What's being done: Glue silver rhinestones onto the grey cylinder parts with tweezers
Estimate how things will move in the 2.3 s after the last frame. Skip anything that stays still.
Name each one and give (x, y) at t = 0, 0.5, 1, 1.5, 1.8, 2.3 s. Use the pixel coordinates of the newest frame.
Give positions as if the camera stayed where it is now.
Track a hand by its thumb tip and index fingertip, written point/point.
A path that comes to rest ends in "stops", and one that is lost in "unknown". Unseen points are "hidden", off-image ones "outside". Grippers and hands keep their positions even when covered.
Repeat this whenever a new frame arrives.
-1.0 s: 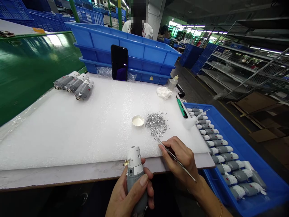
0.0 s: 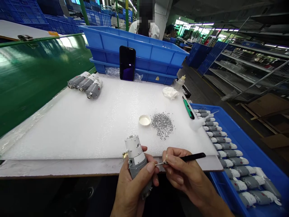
grey and white cylinder part: (137, 164) (138, 170) (138, 170) (138, 171) (137, 171) (135, 172)
black tweezers: (181, 160) (184, 187) (183, 188) (190, 177) (183, 165) (190, 186)
left hand: (154, 158)/(147, 150) (147, 163)/(143, 154) (146, 157)/(141, 148) (148, 159)/(142, 149) (146, 161)/(142, 150) (146, 162)/(140, 152)
right hand: (168, 158)/(173, 173) (164, 176)/(159, 175) (164, 176)/(159, 175) (160, 168)/(162, 176) (161, 162)/(164, 173) (158, 172)/(157, 177)

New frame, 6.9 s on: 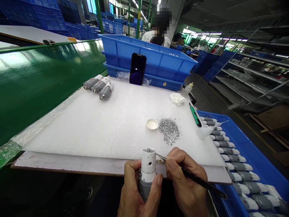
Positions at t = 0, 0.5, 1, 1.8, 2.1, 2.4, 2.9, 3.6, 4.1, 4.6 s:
grey and white cylinder part: hidden hidden hidden (141, 167) (142, 168) (141, 171) (141, 171) (139, 175) (143, 174) (152, 176)
black tweezers: (190, 175) (189, 174) (191, 158) (195, 187) (191, 191) (189, 191) (197, 172) (162, 119) (193, 144) (199, 171)
right hand: (169, 160)/(172, 175) (167, 160)/(170, 174) (171, 145)/(173, 149) (175, 169)/(171, 171) (171, 174)/(166, 178) (168, 176)/(164, 176) (169, 155)/(171, 164) (150, 121)/(155, 127) (165, 134)/(172, 148) (168, 152)/(170, 168)

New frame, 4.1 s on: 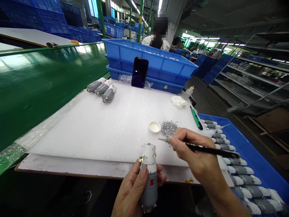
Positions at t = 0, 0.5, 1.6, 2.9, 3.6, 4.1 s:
grey and white cylinder part: (149, 177) (158, 179) (156, 176) (152, 181) (147, 175) (147, 167)
black tweezers: (198, 148) (205, 174) (201, 178) (208, 165) (192, 152) (200, 196)
left hand: (147, 162)/(155, 158) (166, 171)/(159, 162) (168, 173)/(154, 172) (147, 162)/(165, 165) (162, 165)/(153, 160) (165, 159)/(158, 161)
right hand: (170, 138)/(176, 151) (173, 155)/(175, 171) (172, 161)/(175, 175) (183, 149)/(186, 160) (173, 142)/(176, 151) (175, 177)/(171, 185)

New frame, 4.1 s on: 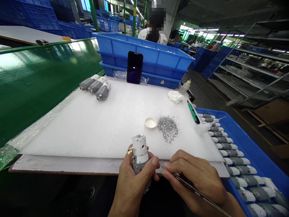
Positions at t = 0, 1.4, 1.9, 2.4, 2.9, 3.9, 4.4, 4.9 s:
grey and white cylinder part: (141, 163) (139, 172) (138, 173) (138, 173) (137, 172) (147, 172) (147, 171) (144, 170)
black tweezers: (192, 189) (188, 187) (183, 188) (167, 118) (170, 118) (193, 165) (191, 166) (188, 168)
left hand: (159, 154)/(153, 156) (147, 159)/(145, 155) (147, 157)/(144, 153) (143, 156)/(150, 161) (136, 154)/(148, 155) (157, 160)/(153, 159) (158, 160)/(151, 159) (159, 159)/(148, 157)
right hand: (168, 171)/(163, 179) (163, 172)/(159, 174) (163, 175)/(156, 179) (149, 118)/(156, 125) (150, 118)/(158, 127) (167, 151)/(169, 167) (166, 150)/(168, 166) (165, 151)/(166, 166)

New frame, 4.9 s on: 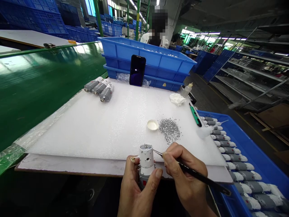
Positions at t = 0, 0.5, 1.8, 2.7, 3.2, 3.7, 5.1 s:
grey and white cylinder part: (147, 172) (146, 173) (141, 172) (142, 163) (142, 167) (139, 166) (139, 175)
black tweezers: (191, 171) (189, 171) (189, 151) (200, 171) (198, 191) (198, 177) (160, 118)
left hand: (161, 162)/(150, 159) (160, 162)/(150, 161) (155, 159)/(151, 158) (158, 151)/(152, 150) (154, 156)/(149, 151) (152, 155)/(146, 151) (140, 158)/(149, 159)
right hand: (167, 153)/(169, 169) (166, 154)/(168, 169) (171, 141)/(174, 149) (172, 155)/(172, 159) (167, 172)/(165, 176) (166, 166)/(171, 179) (149, 122)/(154, 127)

